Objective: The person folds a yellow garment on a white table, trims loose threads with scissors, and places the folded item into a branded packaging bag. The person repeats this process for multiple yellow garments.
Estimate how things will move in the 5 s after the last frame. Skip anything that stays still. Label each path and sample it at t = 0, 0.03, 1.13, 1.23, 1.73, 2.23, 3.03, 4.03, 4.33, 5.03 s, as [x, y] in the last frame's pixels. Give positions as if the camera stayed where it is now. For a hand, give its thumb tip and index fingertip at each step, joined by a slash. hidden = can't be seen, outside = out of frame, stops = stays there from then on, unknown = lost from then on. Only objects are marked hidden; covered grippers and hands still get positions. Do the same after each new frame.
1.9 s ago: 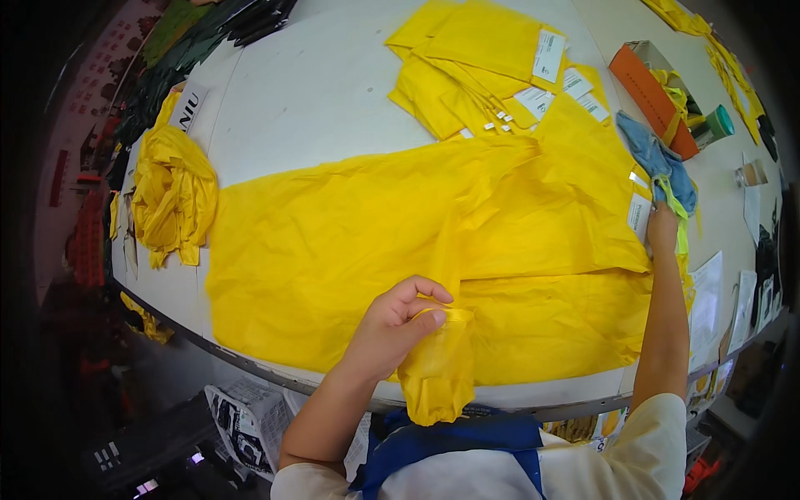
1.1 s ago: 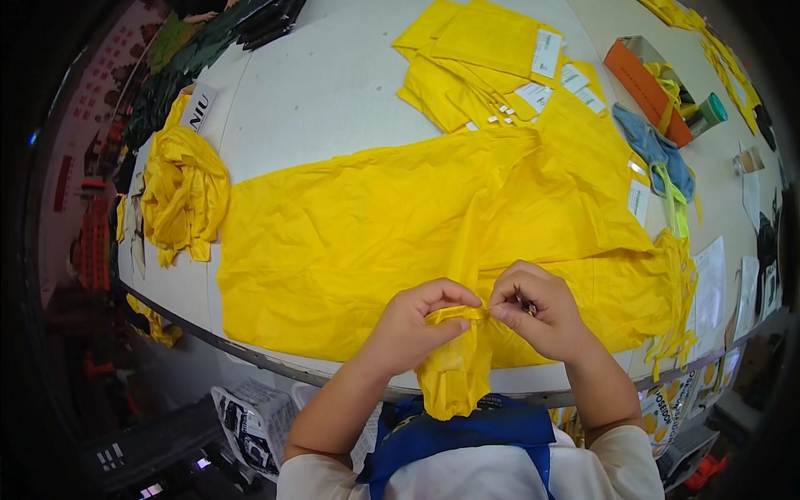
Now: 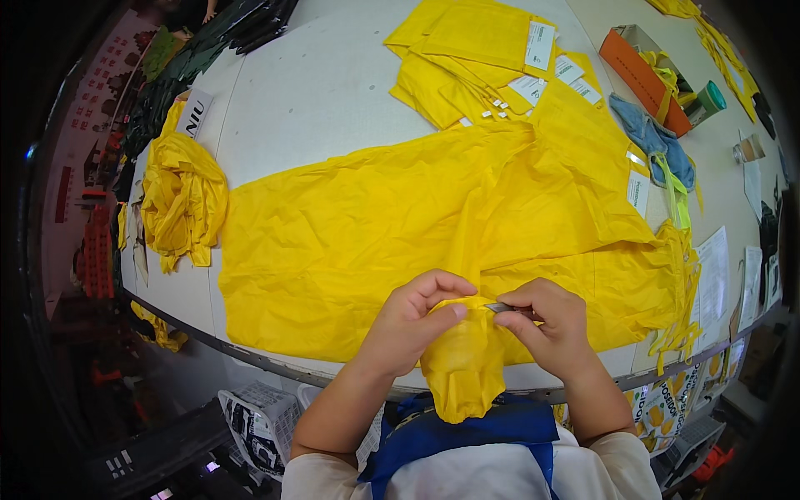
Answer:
small metal thread snips: [505, 307] [505, 307] [512, 315] [511, 316] [506, 317] [494, 325] [502, 323] [524, 296] [584, 257] [546, 289]
left hand: [465, 311]/[470, 289] [463, 310]/[469, 289] [463, 311]/[459, 292] [463, 310]/[457, 292] [460, 303]/[457, 291] [464, 309]/[464, 299] [468, 309]/[470, 299] [466, 307]/[470, 295] [467, 326]/[468, 299] [466, 333]/[471, 306]
right hand: [494, 325]/[505, 307] [495, 325]/[506, 307] [497, 333]/[504, 310] [497, 332]/[506, 311] [498, 333]/[511, 309] [500, 339]/[507, 316] [498, 341]/[508, 316] [491, 311]/[495, 298] [551, 274]/[556, 263] [521, 311]/[526, 284]

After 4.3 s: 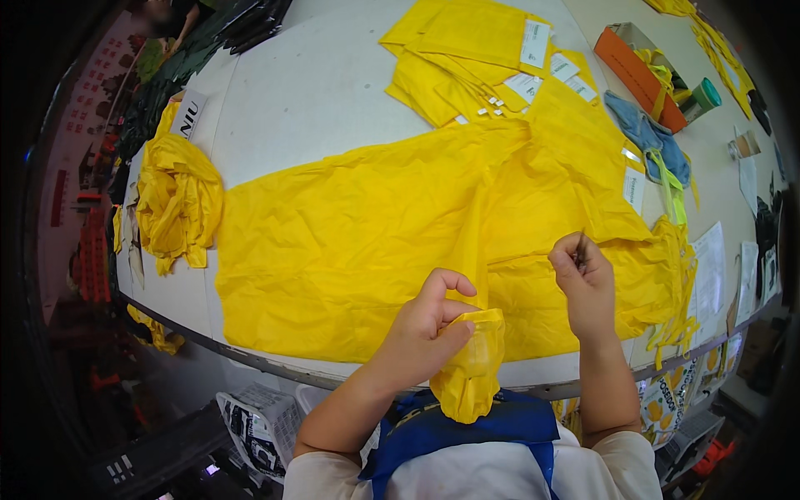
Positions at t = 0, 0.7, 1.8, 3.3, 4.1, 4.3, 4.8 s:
yellow raincoat garment: [444, 247] [444, 246] [447, 249] [451, 249] [452, 250] [450, 251] [472, 249]
small metal thread snips: [581, 252] [545, 284] [522, 314] [511, 336] [511, 340] [524, 333] [636, 175]
left hand: [466, 323]/[467, 296] [465, 330]/[470, 303] [487, 343]/[486, 328] [481, 343]/[481, 333] [484, 349]/[483, 335] [482, 347]/[481, 335] [383, 316]/[379, 289]
right hand: [549, 270]/[553, 259] [520, 307]/[525, 280] [502, 334]/[508, 329] [507, 355]/[511, 330] [509, 360]/[519, 334] [516, 347]/[520, 322] [619, 180]/[623, 172]

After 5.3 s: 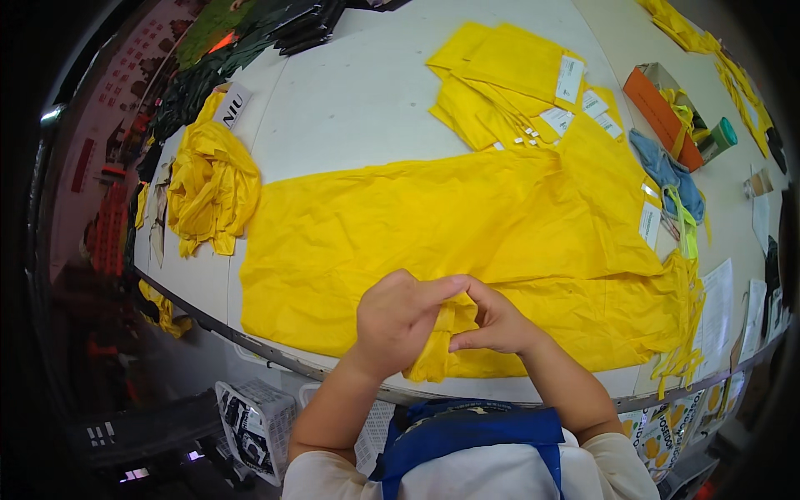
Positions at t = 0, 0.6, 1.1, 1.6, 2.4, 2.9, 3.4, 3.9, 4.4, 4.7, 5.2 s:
yellow raincoat garment: [462, 256] [447, 265] [449, 257] [426, 257] [430, 256] [403, 297] [459, 323] [488, 316] [418, 315] [389, 306] [384, 308]
left hand: [432, 300]/[454, 287] [358, 233]/[355, 219] [343, 213]/[349, 208] [365, 219]/[359, 214] [363, 189]/[363, 168] [316, 263]/[316, 263] [361, 350]/[352, 347] [366, 347]/[355, 345] [330, 326]/[309, 312] [270, 316]/[245, 320] [265, 262]/[264, 259]
right hand: [451, 334]/[446, 290] [468, 289]/[469, 265] [564, 168]/[566, 166] [569, 152]/[574, 153] [572, 159]/[576, 156] [633, 290]/[634, 289] [623, 340]/[626, 311] [664, 274]/[668, 266] [512, 378]/[513, 337] [524, 372]/[524, 334] [530, 372]/[535, 334]

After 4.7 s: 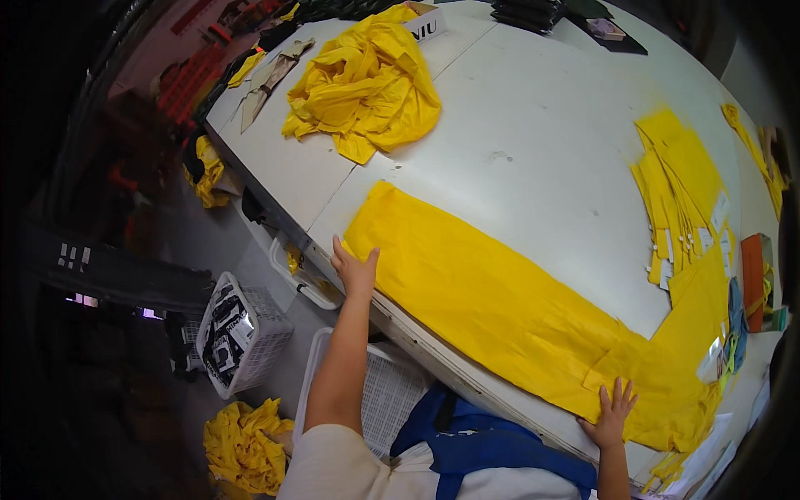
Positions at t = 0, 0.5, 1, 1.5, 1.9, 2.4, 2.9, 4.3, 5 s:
yellow raincoat garment: [525, 312] [509, 310] [497, 311] [534, 338] [535, 346] [567, 340] [542, 329] [653, 267] [644, 372]
left hand: [374, 253]/[340, 240] [388, 194]/[387, 190] [376, 187]/[370, 188] [357, 186]/[353, 195] [424, 218]/[422, 191] [517, 372]/[539, 346] [501, 355]/[519, 329] [648, 396]/[657, 387] [540, 386]/[551, 345]
right hand: [581, 423]/[603, 390] [583, 425]/[606, 394] [581, 431]/[604, 399] [656, 408]/[673, 416] [683, 398]/[681, 401] [640, 374]/[665, 365] [569, 342]/[594, 318] [501, 372]/[520, 340] [690, 408]/[690, 408]

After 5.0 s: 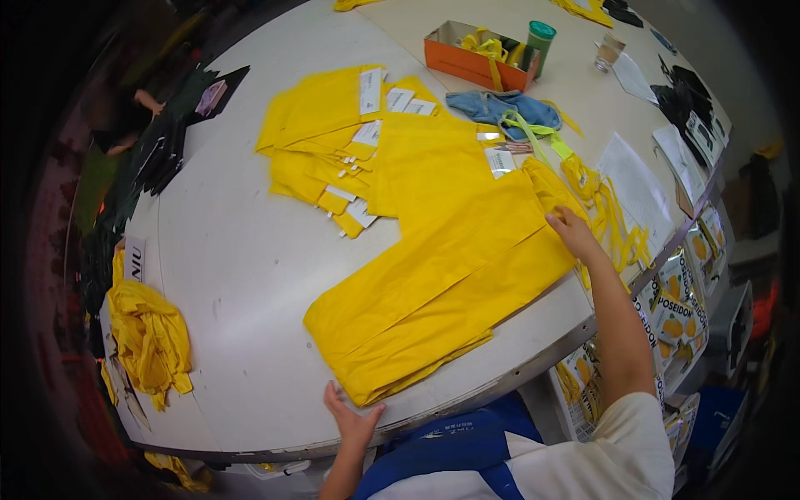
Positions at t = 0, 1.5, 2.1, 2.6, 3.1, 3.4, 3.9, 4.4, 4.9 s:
yellow raincoat garment: [438, 287] [431, 308] [453, 290] [510, 257] [508, 265] [487, 268] [396, 329] [409, 329] [397, 343]
left hand: [378, 398]/[335, 379] [327, 309]/[328, 312] [407, 351]/[391, 306] [467, 306]/[447, 290] [465, 310]/[461, 299] [438, 317]/[433, 301] [376, 369]/[363, 354] [415, 371]/[417, 354] [427, 356]/[429, 345]
right hand: [547, 219]/[553, 213] [480, 270]/[479, 239] [446, 301]/[438, 279] [454, 298]/[440, 287] [598, 252]/[594, 251] [550, 258]/[558, 244] [437, 283]/[446, 251] [433, 305]/[435, 287] [439, 387]/[413, 343]

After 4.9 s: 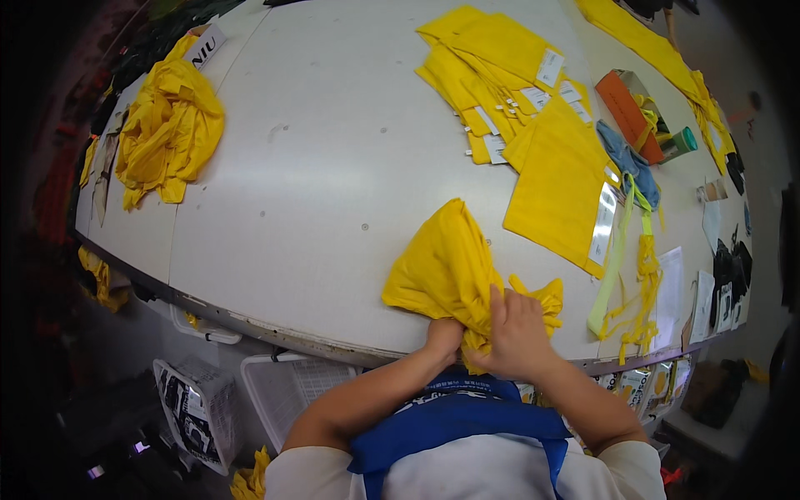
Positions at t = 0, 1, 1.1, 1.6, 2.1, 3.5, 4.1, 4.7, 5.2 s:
yellow raincoat garment: [460, 278] [593, 296] [592, 295] [590, 306] [495, 276] [499, 299] [492, 275] [514, 315] [482, 309]
yellow branded packaging bag: [562, 206] [575, 217] [579, 221] [501, 236] [421, 250] [452, 221] [469, 191] [506, 213] [495, 236]
left hand: [471, 307]/[470, 298] [546, 223]/[530, 209] [562, 224]/[547, 221] [461, 198]/[471, 181] [438, 324]/[447, 300] [455, 313]/[462, 305] [449, 283]/[443, 266] [450, 275]/[436, 243] [461, 328]/[461, 305]
right hand: [481, 340]/[496, 287] [588, 324]/[592, 298] [585, 321]/[589, 297] [587, 336]/[602, 299] [518, 322]/[533, 276] [509, 326]/[532, 279] [502, 309]/[527, 263] [522, 294]/[512, 263] [503, 276]/[508, 252]

